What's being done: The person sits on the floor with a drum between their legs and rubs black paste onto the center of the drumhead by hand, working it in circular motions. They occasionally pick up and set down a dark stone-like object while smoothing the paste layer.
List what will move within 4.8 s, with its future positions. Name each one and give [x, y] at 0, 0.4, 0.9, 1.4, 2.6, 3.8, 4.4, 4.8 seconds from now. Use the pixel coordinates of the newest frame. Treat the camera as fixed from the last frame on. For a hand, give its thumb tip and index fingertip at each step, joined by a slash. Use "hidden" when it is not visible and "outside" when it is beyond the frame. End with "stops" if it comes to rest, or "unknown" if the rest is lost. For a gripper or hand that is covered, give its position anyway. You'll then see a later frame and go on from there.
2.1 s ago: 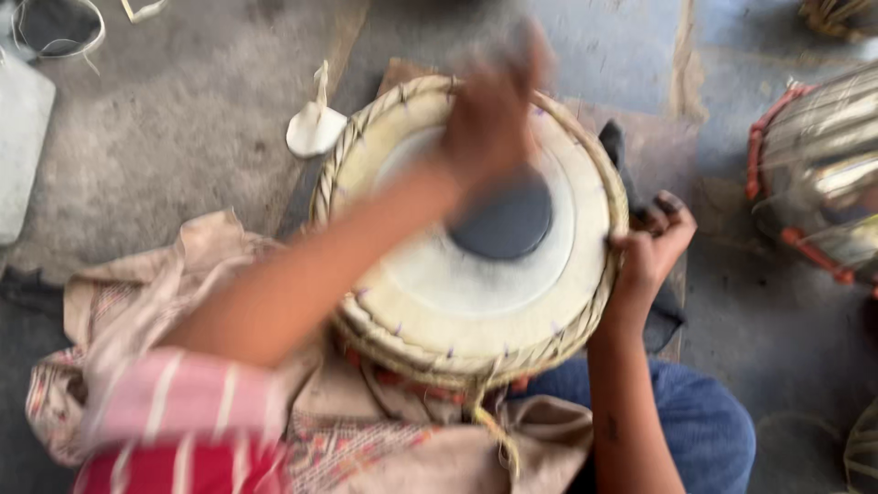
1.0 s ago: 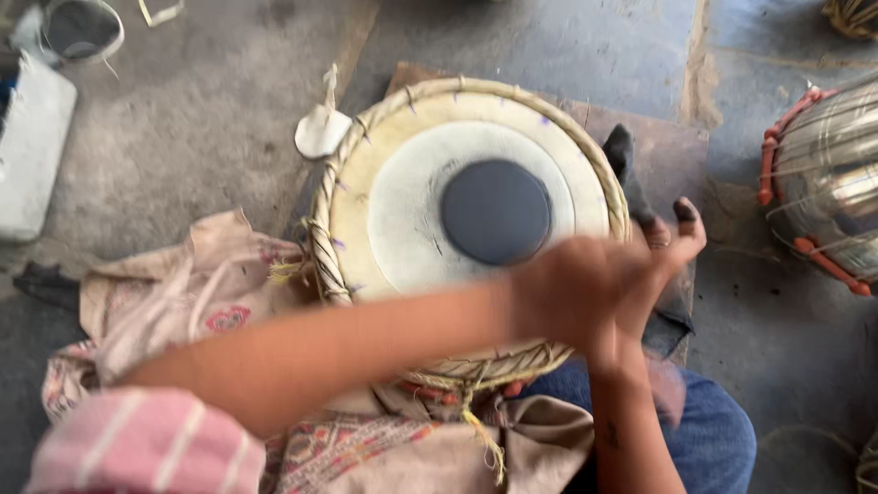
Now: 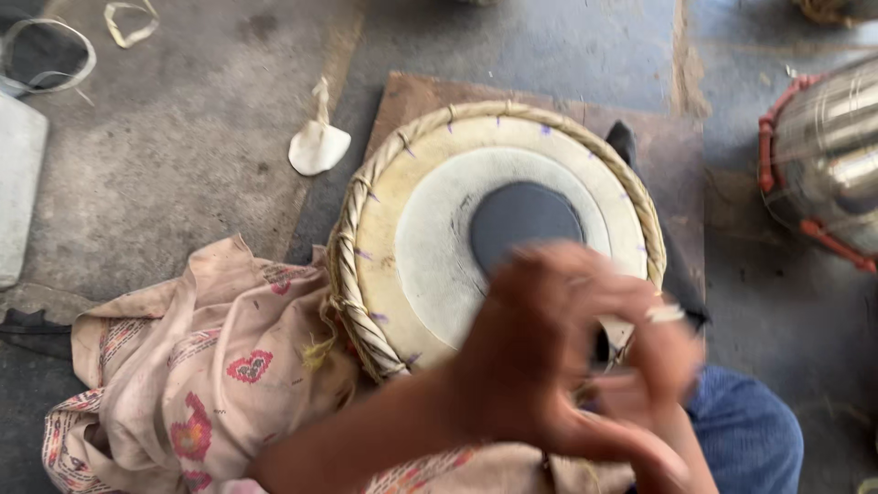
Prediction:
tabla drum with cream head and black center: [497, 255] [500, 270] stops
smooth black polishing stone: [604, 343] [536, 322] [602, 106] [427, 400] [513, 220] hidden hidden hidden
left hand: [641, 447]/[587, 260] [435, 192]/[397, 136] [441, 209]/[410, 137] [435, 201]/[397, 136] [442, 191]/[415, 135] [444, 193]/[414, 127] [433, 177]/[418, 130] [435, 191]/[410, 136]
right hand: [585, 317]/[601, 296] [505, 309]/[542, 280] [528, 119]/[586, 99] [393, 395]/[423, 331] [495, 212]/[534, 168] [477, 275]/[511, 240] [519, 204]/[564, 170] [529, 180]/[571, 140]

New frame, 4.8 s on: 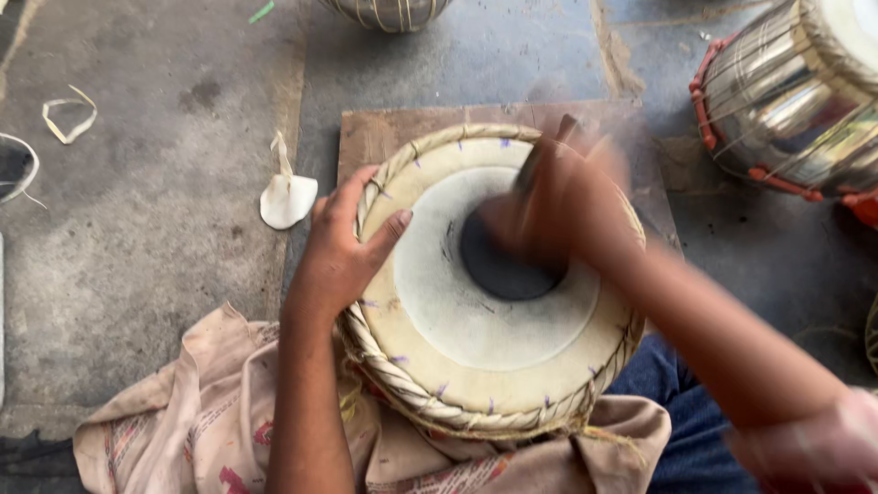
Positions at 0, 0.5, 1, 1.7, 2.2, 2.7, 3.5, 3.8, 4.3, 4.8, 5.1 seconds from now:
tabla drum with cream head and black center: [491, 280] [490, 285] [488, 281] [484, 272] [488, 269] [478, 266] [465, 263] [471, 261] [466, 265] [466, 261] [460, 260]
left hand: [407, 219]/[372, 172] [407, 216]/[373, 175] [403, 216]/[372, 179] [409, 201]/[375, 166] [515, 284]/[507, 283] [509, 202]/[492, 200] [512, 164]/[485, 152] [483, 125]/[451, 112] [627, 322]/[602, 289] [540, 169]/[504, 144] [597, 218]/[563, 185]
right hand: [492, 190]/[522, 146] [477, 273]/[503, 231] [454, 391]/[461, 311] [440, 371]/[450, 297] [563, 200]/[607, 142] [569, 189]/[577, 130] [568, 178]/[563, 151] [576, 173]/[570, 150] [578, 179]/[572, 164] [584, 174]/[584, 145] [583, 183]/[598, 130]

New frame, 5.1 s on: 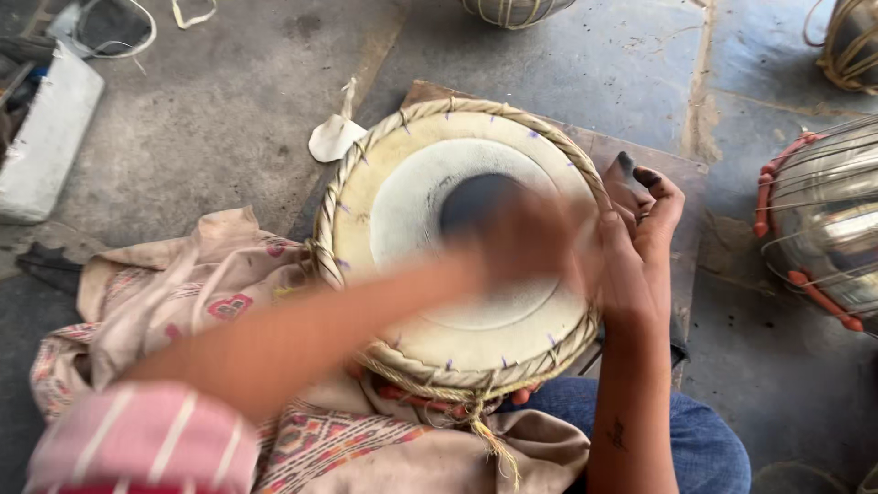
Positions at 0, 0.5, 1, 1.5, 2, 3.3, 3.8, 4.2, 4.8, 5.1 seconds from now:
tabla drum with cream head and black center: [461, 250] [469, 248] [463, 257] [465, 248] [460, 255] [473, 259] [481, 273] [477, 277] [476, 271] [479, 266]
smooth black polishing stone: hidden hidden hidden hidden hidden [520, 383] [534, 287] [543, 221] [555, 137] [565, 174]
left hand: [604, 255]/[582, 210] [555, 131]/[517, 94] [635, 358]/[627, 295] [596, 117]/[551, 69] [624, 403]/[618, 326] [418, 156]/[362, 80] [408, 174]/[400, 142] [394, 170]/[395, 147] [398, 161]/[409, 136] [390, 157]/[400, 136]
right hand: [607, 220]/[641, 173] [611, 221]/[641, 190] [616, 218]/[635, 203] [617, 216]/[641, 195] [616, 227]/[641, 207] [496, 379]/[515, 348] [449, 279]/[466, 263] [426, 327]/[447, 294] [498, 175]/[541, 136] [512, 204]/[564, 156]

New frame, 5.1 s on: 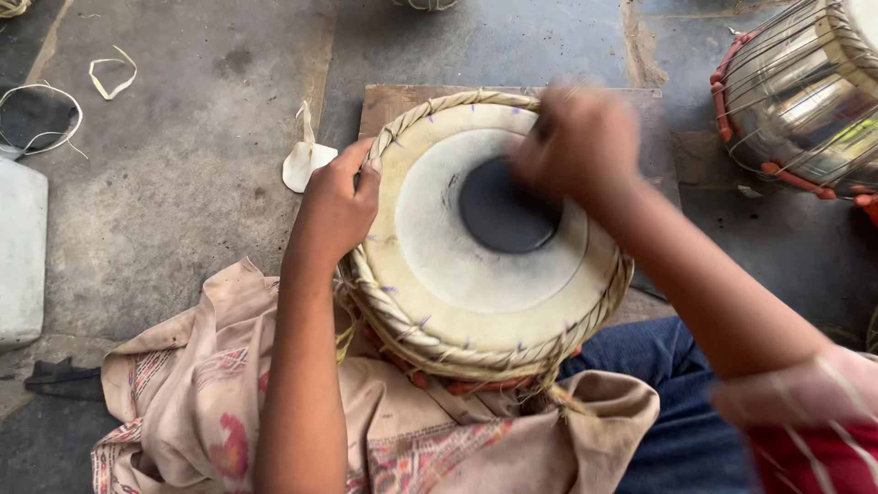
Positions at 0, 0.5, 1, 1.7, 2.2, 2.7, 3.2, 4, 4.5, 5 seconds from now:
tabla drum with cream head and black center: [486, 239] [503, 233] [490, 237] [493, 245] [492, 240] [501, 240] [502, 246] [502, 242] [502, 247] [495, 236]
smooth black polishing stone: [540, 130] [566, 308] [495, 211] [518, 142] [533, 95] [441, 354] [477, 77] [454, 349] [482, 299] [503, 182]
left hand: [374, 162]/[376, 140] [381, 207]/[369, 155] [393, 177]/[396, 130] [377, 174]/[375, 139] [372, 164]/[378, 142] [372, 169]/[376, 146] [379, 164]/[381, 145] [378, 170]/[376, 151] [376, 171]/[357, 130] [398, 173]/[382, 128]
right hand: [500, 173]/[534, 114] [548, 300]/[550, 277] [478, 196]/[510, 179] [454, 297]/[470, 262] [485, 152]/[514, 123] [430, 323]/[437, 270] [429, 215]/[455, 179] [444, 366]/[440, 287] [447, 287]/[488, 217] [469, 190]/[496, 140]

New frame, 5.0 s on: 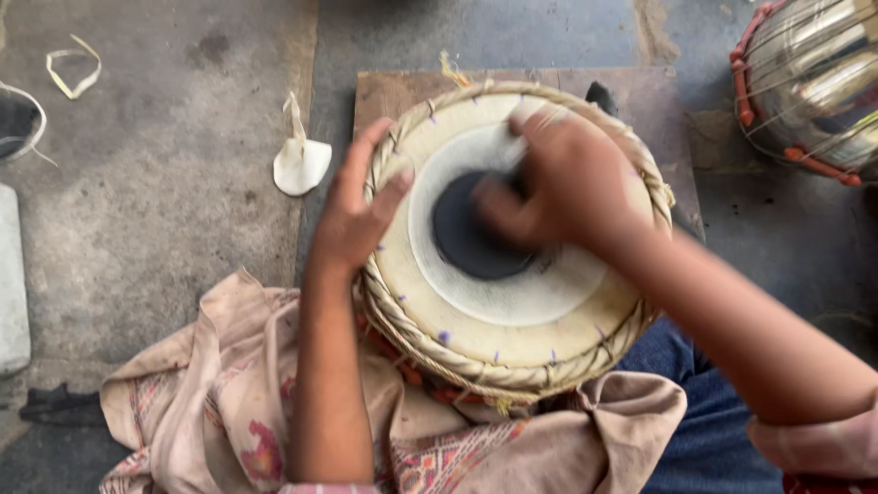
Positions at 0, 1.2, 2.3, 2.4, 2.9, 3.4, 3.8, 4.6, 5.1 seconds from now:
tabla drum with cream head and black center: [516, 242] [511, 248] [506, 253] [511, 258] [518, 255] [526, 256] [525, 261] [517, 242] [539, 288]
smooth black polishing stone: [523, 181] [490, 379] [599, 201] [530, 294] [540, 206] [549, 118] hidden hidden [726, 178]
left hand: [408, 178]/[386, 126] [374, 183]/[376, 144] [446, 215]/[435, 152] [441, 212]/[425, 144] [431, 196]/[416, 142] [440, 194]/[395, 117] [435, 197]/[361, 119] [432, 196]/[376, 115] [439, 288]/[356, 206]
right hand: [485, 192]/[513, 135] [471, 378]/[469, 317] [564, 193]/[604, 188] [517, 255]/[545, 229] [471, 304]/[488, 284] [496, 197]/[512, 175] [484, 265]/[494, 234] [480, 411]/[498, 346] [845, 144]/[750, 168]

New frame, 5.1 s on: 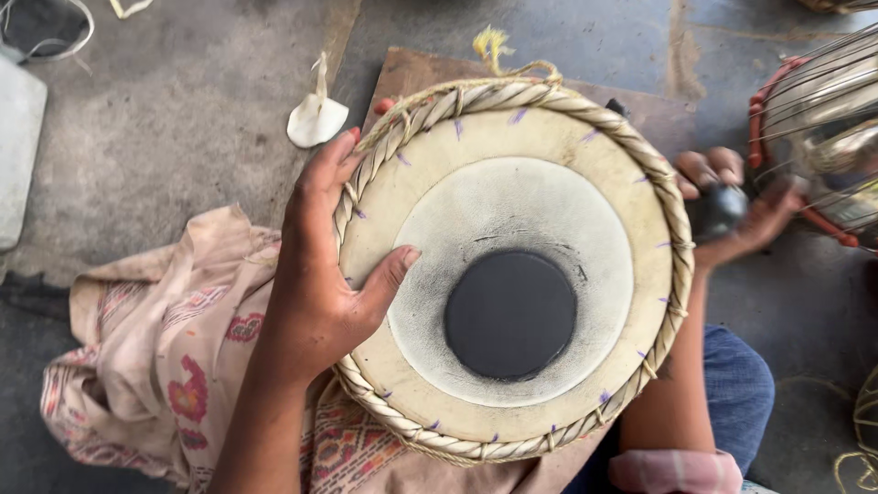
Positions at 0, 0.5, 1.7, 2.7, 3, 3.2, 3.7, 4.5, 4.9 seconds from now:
tabla drum with cream head and black center: [508, 269] [507, 258] [495, 256] [502, 221] [495, 213] [493, 212] [482, 209] [482, 221] [494, 228]
smooth black polishing stone: [718, 210] [734, 228] [717, 233] [696, 211] [707, 215] [646, 251] hidden hidden hidden
left hand: [408, 238]/[343, 133] [448, 341]/[397, 245] [547, 323]/[492, 225] [570, 411]/[502, 274] [546, 417]/[490, 275] [541, 413]/[493, 255] [570, 310]/[569, 274] [506, 180]/[489, 184] [492, 139]/[476, 141]
right hand: [838, 195]/[742, 203] [818, 184]/[741, 206] [802, 197]/[724, 217] [785, 175]/[714, 195] [814, 206]/[734, 184] [637, 238]/[630, 217] [627, 165]/[680, 136] [601, 179]/[635, 146] [607, 182]/[633, 147]

